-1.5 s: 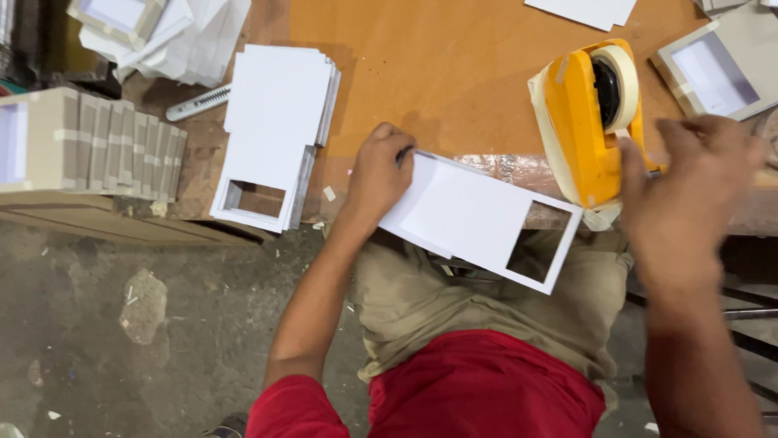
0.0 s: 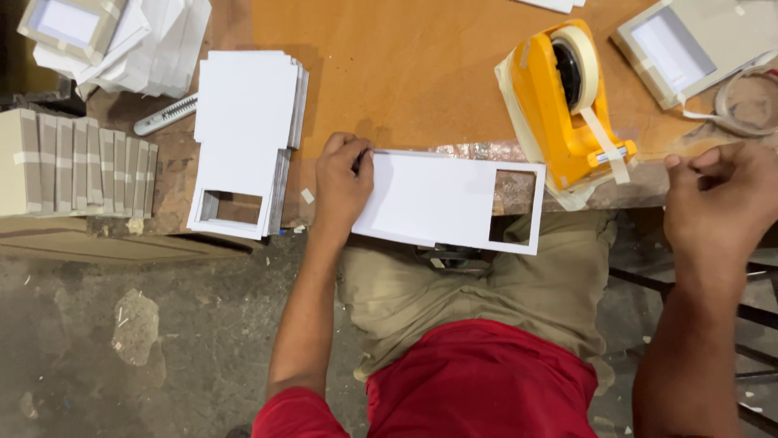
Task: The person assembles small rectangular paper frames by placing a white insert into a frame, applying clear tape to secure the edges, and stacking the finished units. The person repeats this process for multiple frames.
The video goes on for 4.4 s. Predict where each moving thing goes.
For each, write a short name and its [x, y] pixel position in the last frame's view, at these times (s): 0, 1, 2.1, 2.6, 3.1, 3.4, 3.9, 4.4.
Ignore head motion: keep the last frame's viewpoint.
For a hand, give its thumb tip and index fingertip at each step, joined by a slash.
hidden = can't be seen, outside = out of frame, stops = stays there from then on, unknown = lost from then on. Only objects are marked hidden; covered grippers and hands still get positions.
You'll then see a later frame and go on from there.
grey and white cardboard box with window: [444, 201] [442, 197] [356, 130] [412, 196] [421, 218] [413, 228] [414, 231] [420, 200]
small piece of masking tape: hidden [727, 156] [432, 120] [497, 130] [478, 141] [487, 152] [460, 163] [444, 189]
left hand: [368, 152]/[370, 145] [360, 156]/[362, 149] [339, 157]/[306, 152] [380, 172]/[368, 170] [387, 188]/[378, 192] [397, 200]/[382, 195] [397, 205]/[382, 199] [419, 208]/[411, 207]
right hand: [675, 158]/[700, 168] [715, 186]/[732, 182] [437, 136]/[438, 129] [504, 137]/[522, 99] [490, 143]/[504, 86] [488, 156]/[508, 95] [475, 160]/[479, 81] [455, 188]/[452, 114]

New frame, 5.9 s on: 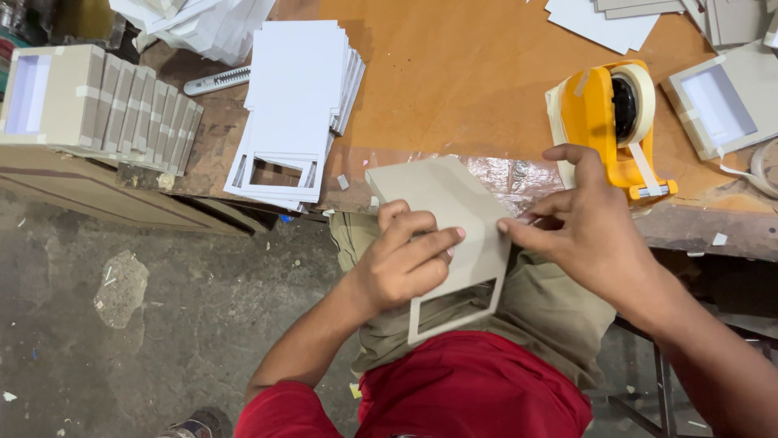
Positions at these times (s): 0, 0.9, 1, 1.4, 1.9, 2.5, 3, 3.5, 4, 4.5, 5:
grey and white cardboard box with window: [450, 237] [460, 235] [468, 235] [478, 238] [484, 236] [478, 226] [479, 226] [460, 155] [470, 156] stops
small piece of masking tape: hidden [483, 171] [485, 172] [489, 178] [492, 191] [495, 164] [490, 161] hidden hidden hidden hidden
small piece of masking tape: hidden hidden hidden hidden hidden hidden hidden hidden hidden [717, 227] [513, 239]
left hand: [450, 257]/[427, 263] [438, 209]/[440, 184] [443, 214]/[442, 187] [443, 224]/[446, 200] [452, 244]/[452, 227] [454, 209]/[454, 190] [456, 206]/[456, 189] [446, 196]/[389, 160] [452, 212]/[393, 170] [447, 222]/[389, 170] [417, 170]/[417, 103]
right hand: [513, 225]/[554, 160] [496, 189]/[498, 175] [495, 192]/[497, 178] [516, 190]/[501, 187] [504, 194]/[501, 192] [513, 159]/[507, 169] [508, 211]/[501, 209] [660, 176]/[673, 178] [671, 191]/[681, 187] [706, 249]/[715, 255] [515, 252]/[537, 231]

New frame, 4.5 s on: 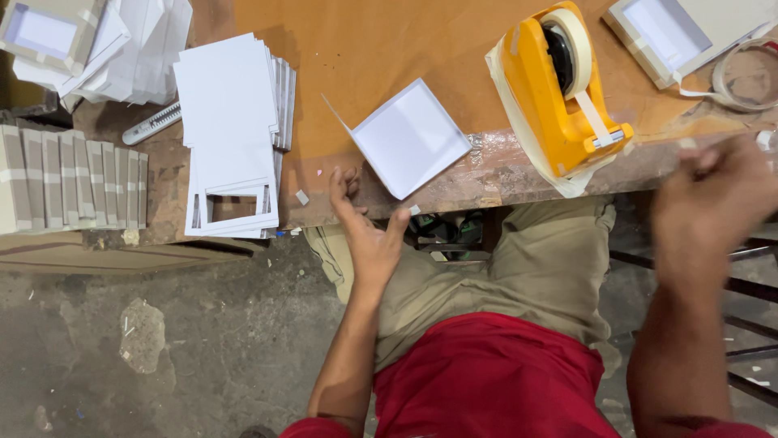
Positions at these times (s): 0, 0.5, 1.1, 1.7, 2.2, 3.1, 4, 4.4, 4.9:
grey and white cardboard box with window: [408, 139] [408, 139] [433, 112] [436, 113] [409, 111] [426, 100] [379, 189] [390, 186] [396, 167]
small piece of masking tape: [687, 145] [478, 208] [466, 164] [465, 163] [448, 154] [415, 137] [425, 134] [431, 132] [434, 112]
left hand: [406, 208]/[336, 170] [369, 161]/[348, 92] [404, 142]/[400, 115] [409, 144]/[404, 127] [385, 140]/[387, 128] [408, 158]/[368, 101] [407, 151]/[407, 119] [420, 153]/[412, 137] [414, 142]/[408, 122]
right hand: [680, 170]/[689, 175] [483, 221]/[499, 195] [466, 177]/[480, 157] [462, 172]/[477, 148] [470, 162]/[470, 134] [416, 162]/[422, 151] [518, 185]/[526, 174] [464, 143]/[463, 120] [446, 131]/[441, 111]

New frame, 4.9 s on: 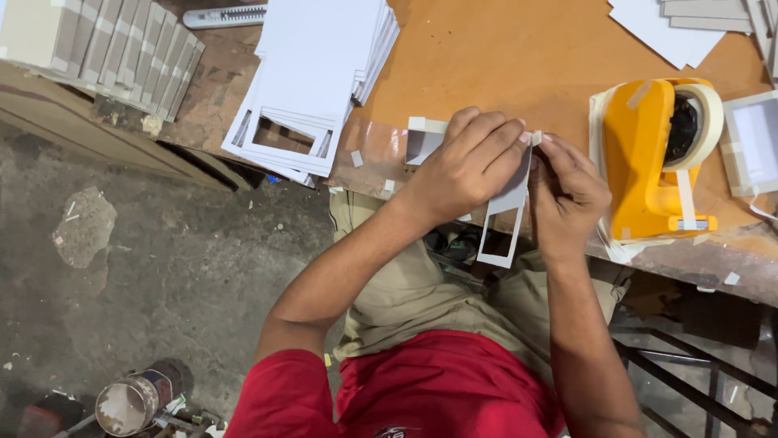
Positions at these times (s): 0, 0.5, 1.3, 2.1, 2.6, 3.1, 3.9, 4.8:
grey and white cardboard box with window: [486, 176] [488, 184] [493, 188] [493, 196] [488, 197] [489, 193] [492, 191] [487, 127]
small piece of masking tape: [534, 137] [537, 146] [531, 162] [525, 163] [517, 167] [522, 166] [517, 175] hidden
left hand: [513, 159]/[520, 138] [517, 161]/[527, 137] [514, 165]/[521, 153] [515, 169]/[517, 165] [515, 176]/[509, 168] [512, 174]/[504, 163] [506, 185]/[522, 168] [432, 122]/[429, 118]
right hand: [534, 161]/[543, 140] [534, 160]/[540, 146] [526, 190]/[534, 162] [530, 184]/[533, 167] [527, 184]/[527, 164] [618, 181]/[579, 140] [513, 204]/[520, 170] [526, 158]/[548, 126]

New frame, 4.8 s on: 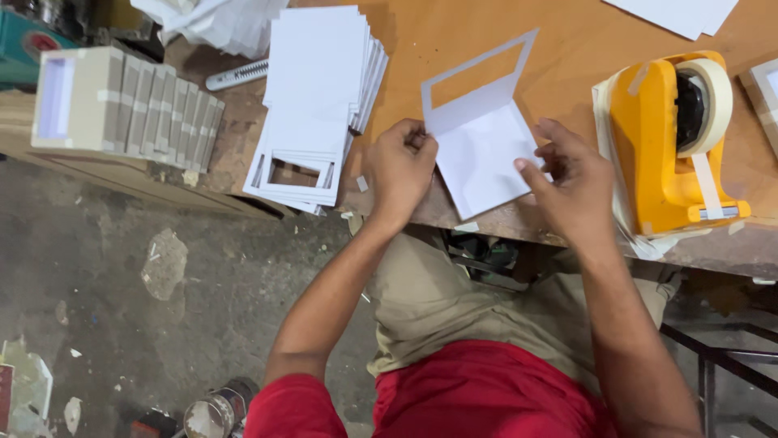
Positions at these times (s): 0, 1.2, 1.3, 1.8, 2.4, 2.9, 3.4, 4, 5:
grey and white cardboard box with window: [481, 140] [487, 158] [486, 157] [491, 161] stops
small piece of masking tape: hidden hidden hidden hidden hidden outside [554, 203] [543, 198] [543, 192]
left hand: [428, 144]/[425, 140] [513, 211]/[512, 192] [509, 210]/[509, 193] [509, 213]/[513, 204] [508, 211]/[510, 201] [510, 212]/[512, 201] [513, 211]/[515, 200] [509, 210]/[512, 199] [515, 219]/[525, 121]
right hand: [525, 164]/[542, 129] [538, 181]/[545, 165] [538, 182]/[545, 165] [552, 188]/[555, 171] [729, 193]/[737, 182] [770, 263]/outside [561, 208]/[593, 202] [551, 200]/[583, 197] [549, 195]/[576, 196]

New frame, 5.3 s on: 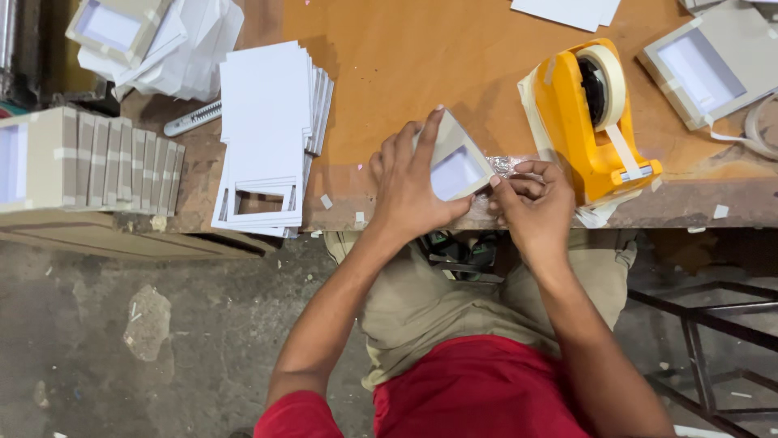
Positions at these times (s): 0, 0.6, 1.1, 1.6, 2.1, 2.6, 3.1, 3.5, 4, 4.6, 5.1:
grey and white cardboard box with window: [442, 161] [441, 169] [440, 170] [444, 173] [438, 189] [407, 167] [408, 175] [407, 181] [405, 170] stops
small piece of masking tape: [492, 178] [490, 183] [492, 188] [492, 199] [477, 222] hidden hidden hidden hidden hidden hidden
small piece of masking tape: hidden hidden hidden hidden hidden hidden hidden [727, 204] [437, 210] [474, 199] [465, 190]
left hand: [464, 204]/[439, 109] [479, 207]/[451, 128] [482, 208]/[461, 131] [482, 211]/[456, 135] [471, 239]/[432, 144] [455, 179]/[402, 126] [413, 175]/[374, 148] [413, 182]/[379, 155] [412, 243]/[405, 185] [431, 208]/[428, 193] [445, 204]/[435, 193]
right hand: [496, 179]/[516, 170] [492, 186]/[489, 179] [494, 190]/[492, 187] [495, 201]/[492, 189] [513, 214]/[511, 200] [629, 161]/[636, 156] [652, 189]/[675, 177] [720, 235]/[725, 234] [444, 221]/[457, 194] [477, 207]/[497, 186] [467, 194]/[490, 180]

